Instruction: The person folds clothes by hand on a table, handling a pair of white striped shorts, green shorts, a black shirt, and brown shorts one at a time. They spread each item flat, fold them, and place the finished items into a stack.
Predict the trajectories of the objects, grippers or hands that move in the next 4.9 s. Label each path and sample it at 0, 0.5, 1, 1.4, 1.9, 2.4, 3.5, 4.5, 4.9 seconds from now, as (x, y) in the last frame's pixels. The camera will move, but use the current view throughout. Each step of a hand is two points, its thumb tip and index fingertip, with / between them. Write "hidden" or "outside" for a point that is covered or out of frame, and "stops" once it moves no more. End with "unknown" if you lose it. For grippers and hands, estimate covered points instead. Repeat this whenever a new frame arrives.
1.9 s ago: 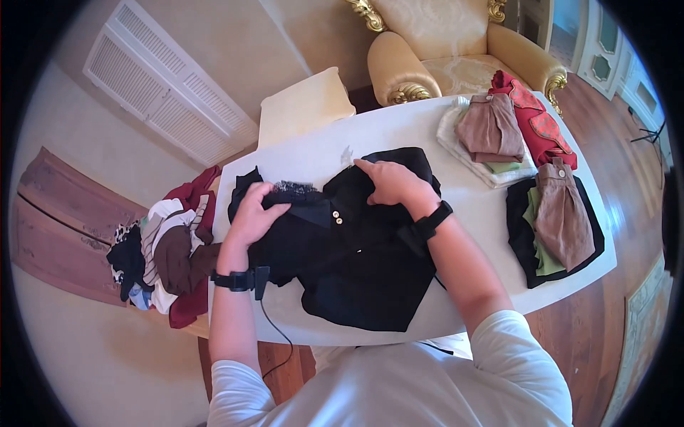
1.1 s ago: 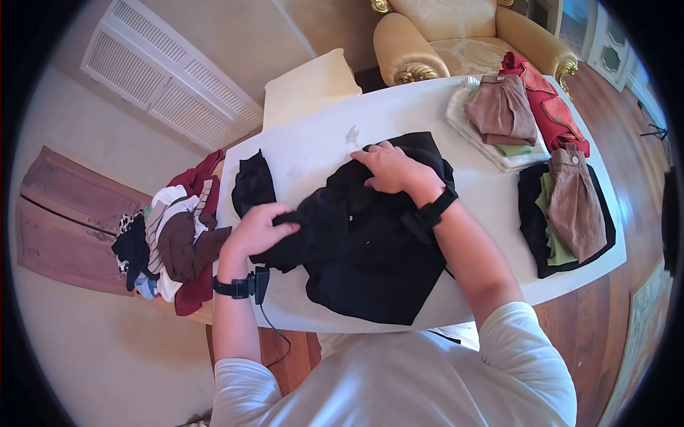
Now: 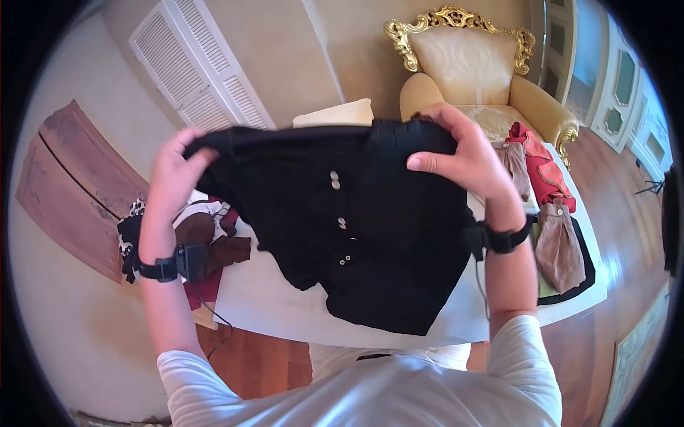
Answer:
black button-up shirt: (353, 213) (318, 133) (314, 138) (321, 141) (378, 156) (441, 102) (335, 262) stops
left hand: (214, 151)/(215, 141) (138, 81)/(145, 77) (154, 91)/(167, 85) (144, 103)/(156, 91) (206, 81)/(214, 83) outside/(267, 9) (282, 301)/(272, 267) stops
right hand: (409, 159)/(418, 124) (430, 18)/outside (467, 15)/(457, 0) outside (572, 3)/outside unknown

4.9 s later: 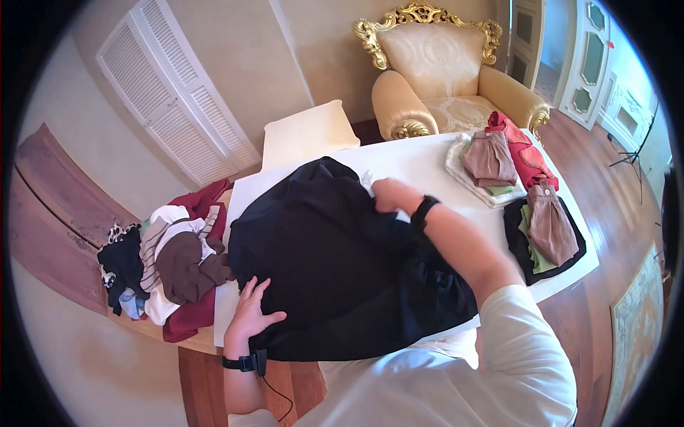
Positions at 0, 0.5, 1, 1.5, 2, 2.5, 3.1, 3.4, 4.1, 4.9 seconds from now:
black button-up shirt: (333, 267) (350, 258) (343, 252) (326, 258) (323, 265) (347, 255) (334, 250) (341, 250) (339, 253) (331, 258)
left hand: (284, 318)/(267, 280) (289, 295)/(270, 264) (310, 318)/(301, 295) (281, 354)/(275, 346) (286, 356)/(283, 339) (262, 295)/(257, 300) (269, 315)/(266, 305) (260, 323)/(258, 315) (302, 340)/(297, 337) (341, 335)/(319, 302)
right hand: (379, 203)/(380, 199) (416, 231)/(413, 196) (426, 280)/(421, 247) (496, 333)/(493, 319) (495, 313)/(484, 295) (399, 120)/(393, 103) (381, 330)/(382, 318) (389, 342)/(385, 334) (364, 357)/(359, 350) (360, 170)/(360, 165)

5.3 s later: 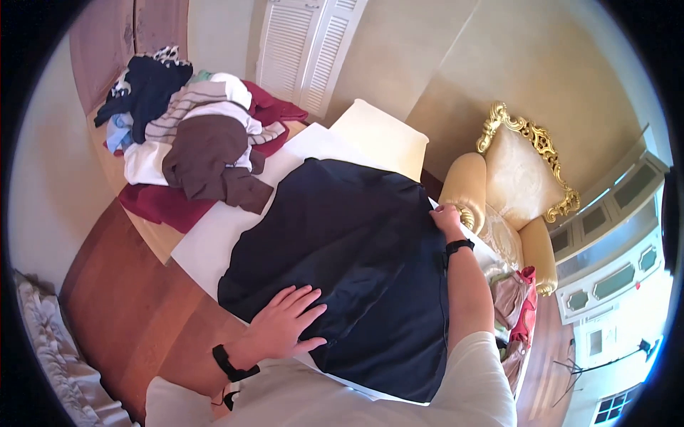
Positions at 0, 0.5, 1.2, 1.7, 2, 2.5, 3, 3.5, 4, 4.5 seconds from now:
black button-up shirt: (347, 267) (349, 273) (352, 287) (359, 284) (357, 277) (350, 279) (344, 276) (346, 275) (347, 280) (348, 283)
left hand: (322, 341)/(322, 307) (322, 340)/(324, 304) (311, 327)/(322, 290) (348, 215)/(344, 209) (333, 206)/(335, 206) (339, 210)/(337, 211) (341, 212)/(337, 210) (349, 197)/(337, 209) (344, 218)/(331, 201) (342, 211)/(338, 195)
right hand: (428, 211)/(436, 213) (470, 172)/(473, 170) (386, 298)/(377, 291) (357, 303)/(361, 276) (377, 298)/(377, 286) (437, 262)/(443, 252) (393, 265)/(402, 249) (349, 320)/(358, 311) (397, 300)/(405, 286) (403, 297)/(413, 305)

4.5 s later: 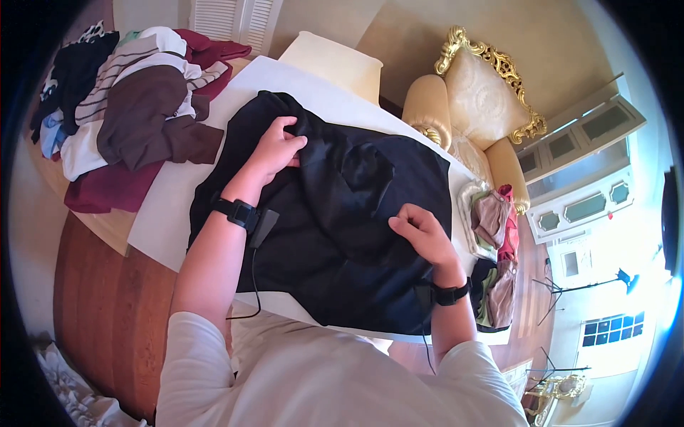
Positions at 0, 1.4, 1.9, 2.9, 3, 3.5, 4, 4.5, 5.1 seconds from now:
black button-up shirt: (326, 219) (326, 216) (318, 214) (311, 215) (312, 216) (349, 223) (367, 228) (347, 229) (355, 223)
left hand: (305, 140)/(297, 123) (278, 163)/(266, 168) (281, 156)/(269, 161) (285, 141)/(278, 153) (286, 137)/(280, 147) (275, 118)/(266, 106) unknown
right hand: (391, 225)/(403, 231) (370, 241)/(370, 232) (292, 113)/(306, 116) (298, 130)/(305, 124) (307, 180)/(320, 171) (367, 257)/(377, 224) (394, 271)/(409, 237) (404, 312)/(403, 278) (391, 295)/(397, 264)

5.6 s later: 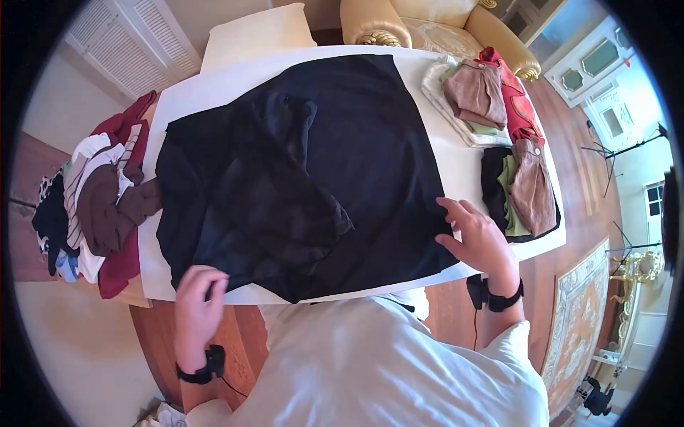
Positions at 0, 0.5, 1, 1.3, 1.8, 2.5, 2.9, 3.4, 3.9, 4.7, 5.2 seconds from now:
black button-up shirt: (305, 179) (291, 188) (293, 185) (284, 187) (267, 190) (265, 188) (267, 184) (272, 180) (249, 198) (266, 191) (270, 189)
left hand: (220, 283)/(220, 277) (289, 306)/(290, 274) (313, 307)/(309, 280) (363, 296)/(350, 268) (362, 264)/(349, 246) (362, 273)/(350, 275) (359, 266)/(350, 225) (354, 274)/(349, 224) (350, 274)/(348, 225) (320, 204)/(305, 191) (283, 180)/(274, 174)
right hand: (445, 241)/(443, 203) (435, 270)/(429, 254) (443, 267)/(426, 245) (444, 252)/(432, 244) (309, 188)/(305, 178) (337, 174)/(334, 168) (347, 143)/(342, 134) (378, 78)/(394, 70) (294, 144)/(288, 121) (380, 165)/(375, 149) (402, 144)/(389, 129)

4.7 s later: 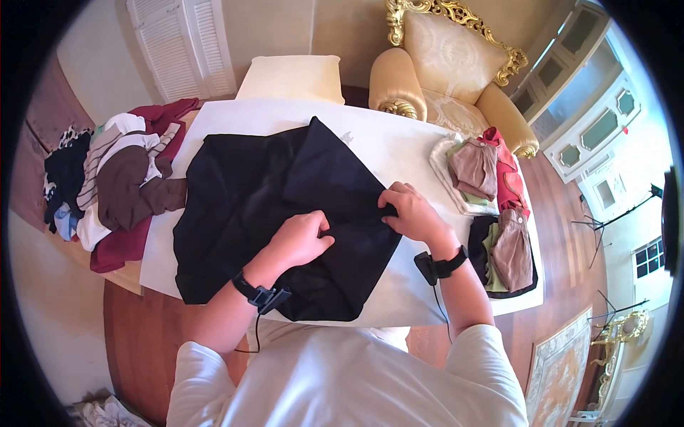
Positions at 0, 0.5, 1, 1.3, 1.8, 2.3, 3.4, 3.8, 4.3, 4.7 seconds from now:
black button-up shirt: (289, 219) (293, 219) (291, 216) (291, 215) (297, 213) (309, 212) stops
left hand: (332, 240)/(321, 227) (305, 214)/(298, 207) (315, 213)/(299, 196) (317, 203)/(303, 197) (324, 175)/(317, 179) (352, 121)/(356, 121) (330, 131)/(329, 133) (338, 193)/(317, 189) (314, 190)/(311, 182) (323, 201)/(313, 190)
right hand: (387, 217)/(386, 203) (407, 203)/(399, 189) (392, 199)/(381, 185) (404, 193)/(401, 182) (402, 200)/(400, 192) (406, 191)/(410, 183) (416, 195)/(411, 188) (412, 197)/(414, 190) (409, 200)/(408, 191) (417, 198)/(412, 193)

